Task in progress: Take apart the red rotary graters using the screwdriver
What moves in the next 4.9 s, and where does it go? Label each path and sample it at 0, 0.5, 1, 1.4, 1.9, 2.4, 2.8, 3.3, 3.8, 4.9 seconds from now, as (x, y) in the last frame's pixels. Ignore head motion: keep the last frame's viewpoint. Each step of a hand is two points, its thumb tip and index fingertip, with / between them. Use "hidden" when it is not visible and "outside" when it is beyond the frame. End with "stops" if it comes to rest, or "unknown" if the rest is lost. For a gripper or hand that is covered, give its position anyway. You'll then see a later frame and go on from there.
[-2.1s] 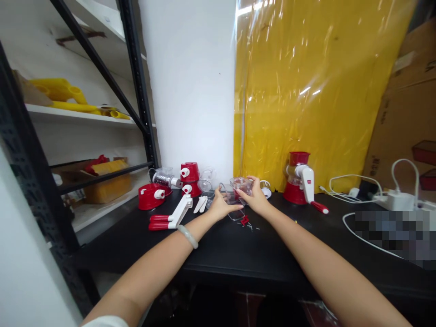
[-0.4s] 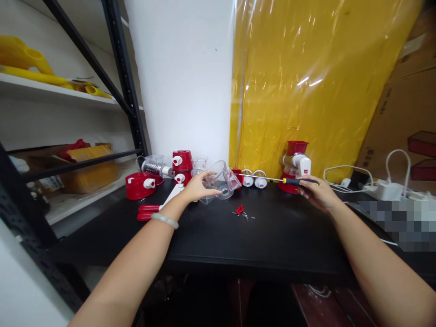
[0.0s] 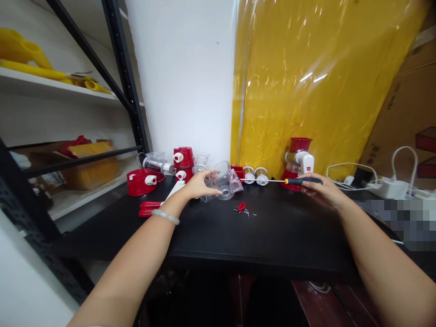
clear plastic grater housing: (223, 181) (223, 186) (225, 191) (226, 190) (226, 191) (225, 191) (226, 191) (225, 191) (225, 191) (229, 182)
long black and yellow screwdriver: (282, 182) (281, 185) (280, 188) (284, 184) (280, 184) (281, 185) (282, 188) (281, 186) (281, 187) (291, 182)
left hand: (220, 194)/(219, 173) (220, 200)/(222, 176) (221, 203)/(224, 179) (222, 203)/(224, 179) (221, 202)/(223, 179) (222, 203)/(224, 179) (222, 203)/(223, 179) (222, 203)/(224, 179) (222, 203)/(223, 179) (226, 197)/(221, 172)
right hand: (301, 183)/(299, 180) (299, 190)/(301, 182) (310, 169)/(298, 179) (308, 178)/(309, 168) (304, 180)/(307, 173) (302, 174)/(304, 178) (309, 170)/(303, 179) (309, 169)/(303, 178) (308, 169)/(302, 179) (319, 170)/(323, 173)

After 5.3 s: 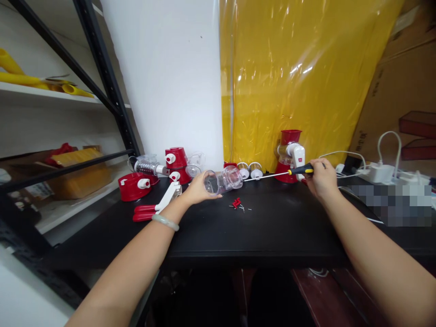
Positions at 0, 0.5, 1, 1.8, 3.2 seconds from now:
clear plastic grater housing: (223, 181) (223, 183) (224, 191) (219, 190) (215, 190)
long black and yellow screwdriver: (283, 174) (280, 174) (275, 177) (268, 177) (263, 179)
left hand: (221, 197)/(216, 178) (219, 204)/(216, 175) (219, 208)/(215, 183) (213, 204)/(213, 178) (205, 197)/(206, 173)
right hand: (308, 159)/(314, 164) (304, 161)/(310, 164) (297, 164)/(302, 167) (291, 172)/(290, 170) (279, 167)/(278, 177)

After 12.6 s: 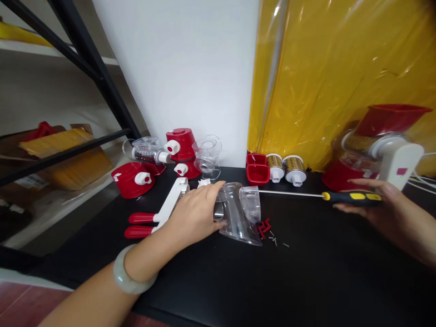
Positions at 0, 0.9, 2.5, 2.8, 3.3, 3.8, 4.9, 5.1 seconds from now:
right hand: (377, 188)/(355, 185) (354, 201)/(352, 182) (357, 190)/(348, 188) (369, 193)/(362, 186) (373, 182)/(352, 191) (375, 182)/(353, 192) (355, 195)/(355, 181) (358, 190)/(345, 184)

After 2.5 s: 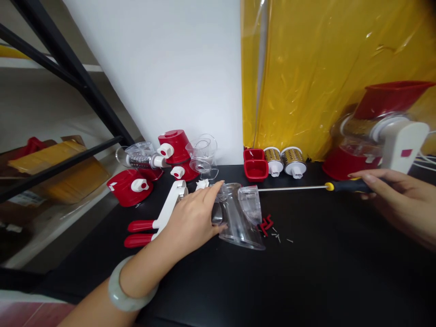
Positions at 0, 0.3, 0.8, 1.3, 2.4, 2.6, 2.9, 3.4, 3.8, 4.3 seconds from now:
clear plastic grater housing: (239, 214) (238, 214) (236, 214) (239, 215) (238, 213) (238, 214) (238, 214) (238, 213) (237, 212) (222, 206)
long black and yellow screwdriver: (322, 187) (324, 185) (320, 190) (322, 193) (316, 186) (315, 188) (313, 189) (310, 188) (307, 187) (322, 177)
left hand: (221, 223)/(223, 184) (221, 223)/(223, 183) (219, 222)/(222, 182) (219, 223)/(222, 181) (220, 225)/(222, 182) (220, 226)/(223, 182) (221, 225)/(223, 182) (221, 226)/(222, 182) (220, 225)/(222, 182) (204, 205)/(216, 175)
right hand: (360, 178)/(351, 176) (373, 180)/(364, 173) (376, 168)/(355, 180) (379, 168)/(356, 180) (358, 184)/(357, 169) (360, 178)/(346, 172) (354, 175)/(346, 185) (353, 176)/(345, 184) (345, 188)/(339, 176) (374, 172)/(367, 166)

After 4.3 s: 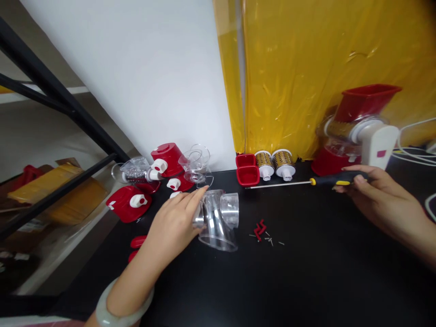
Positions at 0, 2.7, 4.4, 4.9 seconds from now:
clear plastic grater housing: (217, 218) (242, 213) hidden (230, 209)
long black and yellow screwdriver: (308, 182) (322, 194) hidden (311, 202)
left hand: (201, 218)/(209, 189) (251, 232)/(252, 208) unknown
right hand: (351, 177)/(347, 169) (367, 172)/(361, 172) unknown

